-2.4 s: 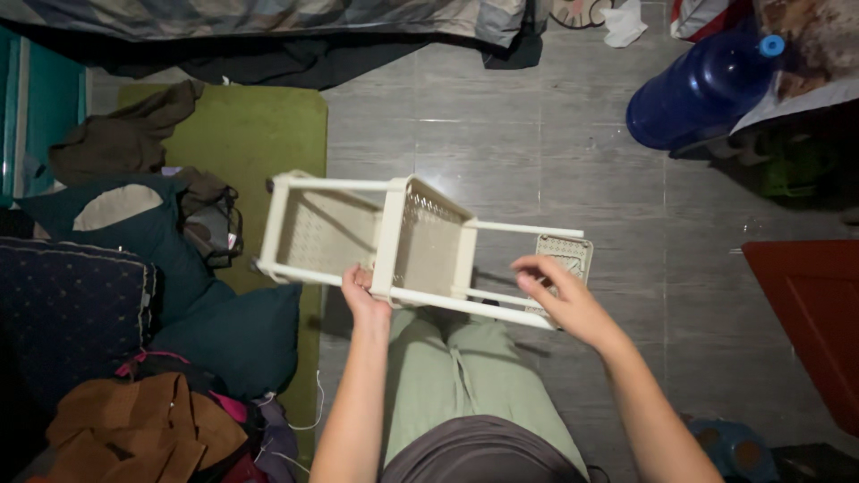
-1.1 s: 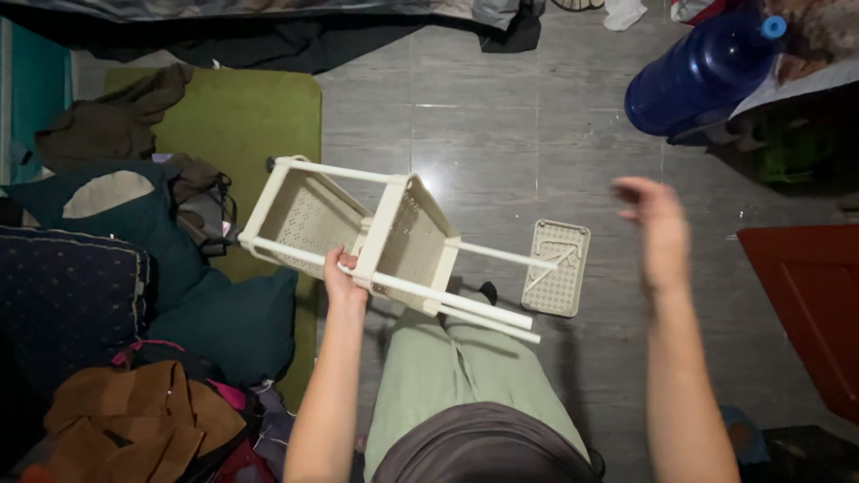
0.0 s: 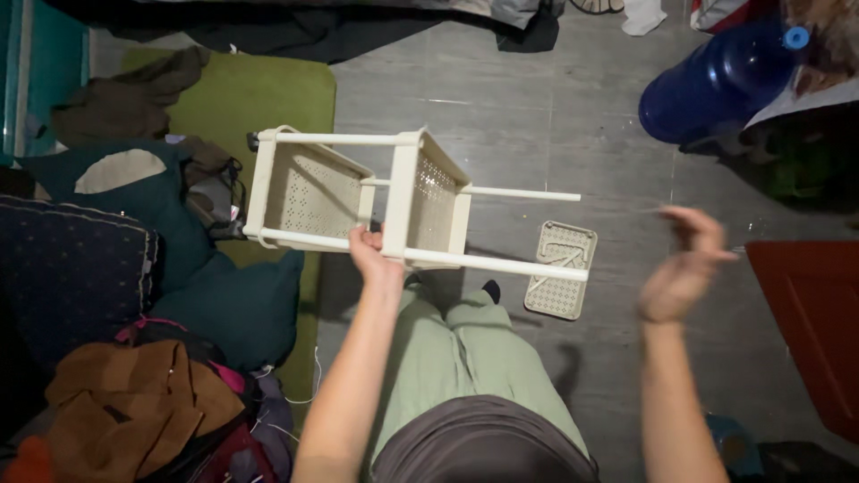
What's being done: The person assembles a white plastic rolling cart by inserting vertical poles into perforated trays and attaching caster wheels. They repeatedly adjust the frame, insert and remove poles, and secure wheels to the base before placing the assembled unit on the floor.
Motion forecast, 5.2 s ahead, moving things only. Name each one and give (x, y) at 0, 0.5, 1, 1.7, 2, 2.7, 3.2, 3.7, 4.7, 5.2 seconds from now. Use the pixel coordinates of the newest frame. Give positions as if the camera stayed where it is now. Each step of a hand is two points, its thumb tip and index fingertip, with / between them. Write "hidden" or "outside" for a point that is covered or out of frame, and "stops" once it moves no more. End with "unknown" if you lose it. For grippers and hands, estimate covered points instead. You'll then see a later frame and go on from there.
white plastic rolling cart: (387, 201) (375, 203) (318, 184) (421, 135) (471, 139) (474, 159) (449, 173) (499, 203) (496, 207) (514, 209)
left hand: (361, 225)/(363, 244) (353, 229)/(356, 251) (352, 232)/(361, 258) (419, 256)/(425, 271) (424, 259)/(424, 269) (413, 250)/(442, 236) (443, 266)/(446, 249) (479, 286)/(481, 267) (486, 309)/(491, 285) (496, 320)/(503, 302)
right hand: (733, 261)/(672, 216) (665, 230)/(622, 189) (515, 284)/(521, 269) (562, 157)/(530, 139) (594, 180)/(551, 206) (600, 226)/(559, 239) (630, 221)/(638, 209) (550, 266)/(553, 255) (539, 295)/(552, 288) (529, 328)/(515, 268)

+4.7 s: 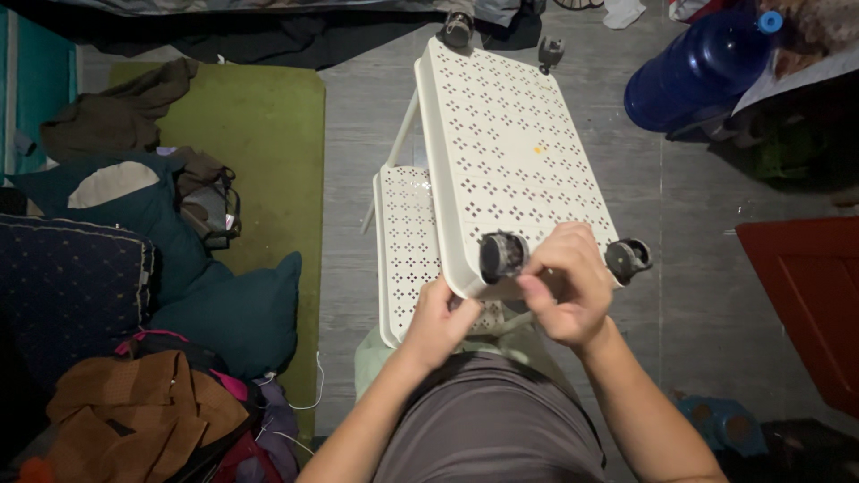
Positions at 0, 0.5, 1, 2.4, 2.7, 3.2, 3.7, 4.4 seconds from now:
white plastic rolling cart: (481, 199) (498, 199) (487, 204) (492, 209) (486, 209) (485, 210) (482, 209) (470, 219)
left hand: (476, 300)/(481, 277) (486, 311)/(493, 294) (482, 302)/(490, 281) (508, 299)/(511, 283) (513, 298)/(512, 281) (524, 302)/(527, 287) (525, 306)/(522, 292) (493, 306)/(497, 292)
right hand: (525, 278)/(537, 270) (517, 308)/(500, 249) (502, 305)/(509, 249) (521, 303)/(508, 269) (522, 302)/(515, 265) (531, 307)/(527, 268) (542, 310)/(525, 279) (498, 302)/(497, 283)

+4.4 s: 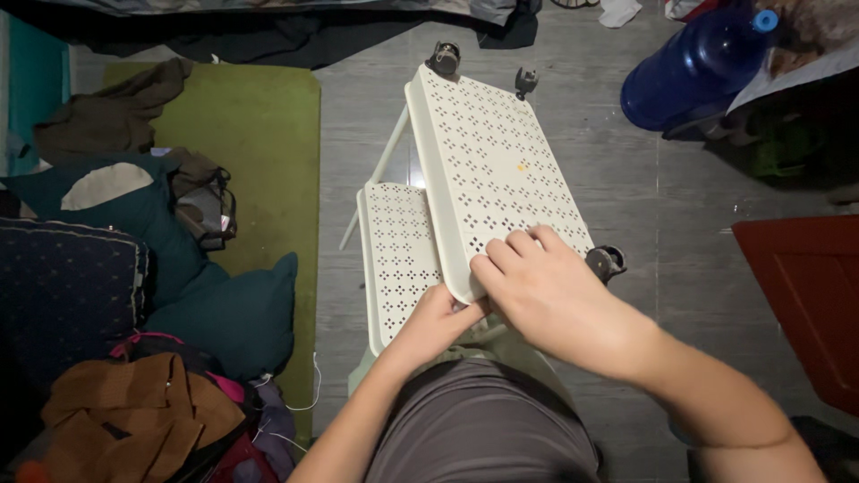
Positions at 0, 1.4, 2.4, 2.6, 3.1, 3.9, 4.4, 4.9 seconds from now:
white plastic rolling cart: (463, 215) (433, 163) (459, 182) (478, 211) (476, 219) (479, 171) (468, 178) (455, 190)
left hand: (487, 303)/(491, 288) (487, 221)/(461, 170) (475, 195)/(458, 148) (457, 165)/(462, 161) (448, 164)/(484, 167) (476, 183)/(466, 150) (464, 181)/(452, 164) (457, 179)/(444, 174)
right hand: (492, 299)/(490, 280) (538, 138)/(567, 69) (506, 163)/(517, 141) (493, 191)/(499, 173) (490, 205)/(483, 168) (492, 179)/(493, 146) (478, 178)/(482, 154) (468, 177)/(465, 157)

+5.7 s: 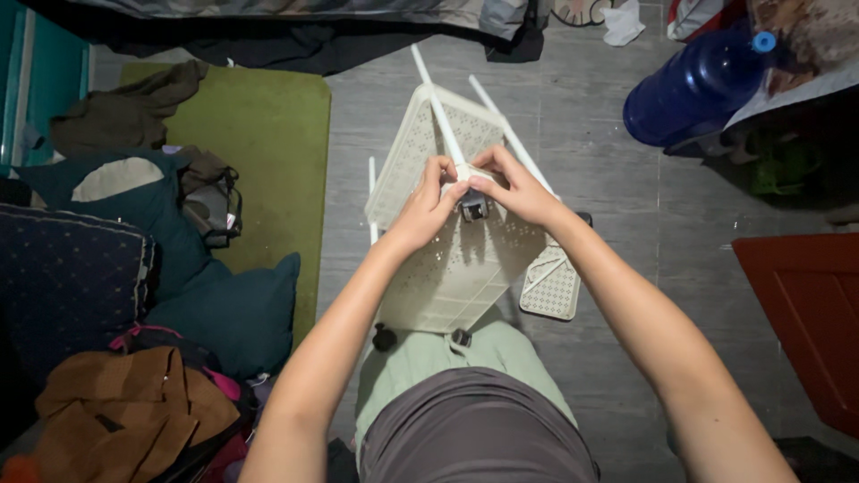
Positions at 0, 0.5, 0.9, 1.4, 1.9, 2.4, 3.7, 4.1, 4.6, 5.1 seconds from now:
white plastic rolling cart: (454, 215) (448, 217) (458, 217) (465, 163) (465, 208) (458, 208) (449, 186) (450, 204) (454, 205) (465, 211)
left hand: (464, 183)/(453, 169) (460, 178)/(452, 165) (436, 163)/(437, 161) (438, 164)/(440, 158) (456, 202)/(444, 184) (459, 208)/(444, 195) (451, 202)/(436, 190) (449, 206)/(438, 189) (445, 215)/(441, 192) (448, 216)/(443, 193)
right hand: (475, 180)/(474, 167) (473, 175)/(472, 165) (468, 180)/(466, 168) (454, 198)/(457, 157) (464, 202)/(468, 176) (467, 207)/(473, 190) (459, 208)/(462, 184) (463, 206)/(465, 180) (461, 212)/(455, 177) (471, 220)/(449, 187)

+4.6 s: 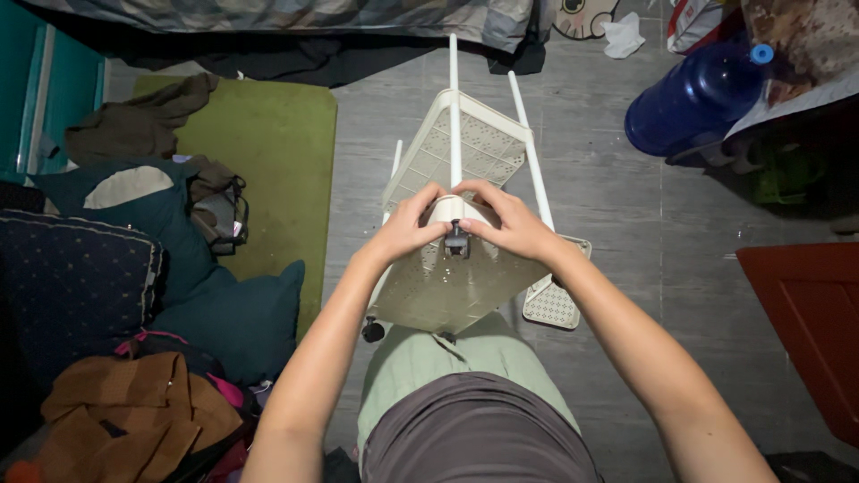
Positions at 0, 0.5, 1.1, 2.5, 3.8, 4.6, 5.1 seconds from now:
white plastic rolling cart: (456, 217) (466, 224) (467, 223) (463, 239) (455, 254) (451, 244) (451, 258)
left hand: (447, 227)/(444, 205) (450, 229)/(446, 206) (453, 226)/(445, 210) (461, 241)/(461, 193) (451, 227)/(437, 216) (437, 228)/(421, 208) (435, 224)/(426, 217)
right hand: (462, 224)/(457, 191) (472, 232)/(451, 199) (472, 232)/(454, 204) (469, 231)/(464, 192) (460, 225)/(453, 207) (448, 230)/(436, 205) (443, 222)/(434, 205)

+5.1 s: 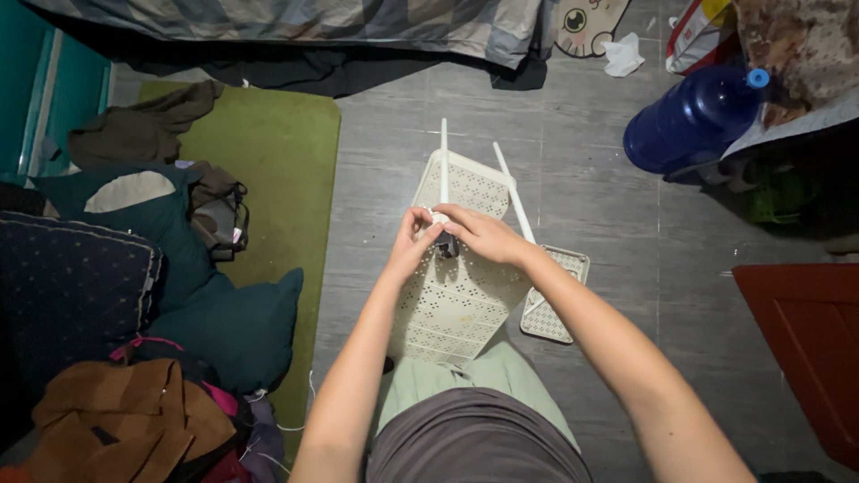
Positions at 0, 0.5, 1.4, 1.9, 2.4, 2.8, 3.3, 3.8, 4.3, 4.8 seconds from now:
left hand: (438, 228)/(429, 221) (446, 231)/(438, 225) (435, 272)/(424, 268) (431, 279)/(430, 258) (438, 275)/(436, 258) (441, 267)/(436, 251) (448, 258)/(445, 246) (444, 255)/(442, 248) (450, 272)/(445, 260) (449, 304)/(435, 290)
right hand: (447, 226)/(438, 208) (451, 228)/(442, 213) (439, 288)/(433, 259) (443, 278)/(441, 252) (447, 273)/(442, 245) (451, 263)/(449, 240) (458, 256)/(455, 235) (454, 250)/(452, 233) (458, 268)/(453, 246) (454, 297)/(446, 270)

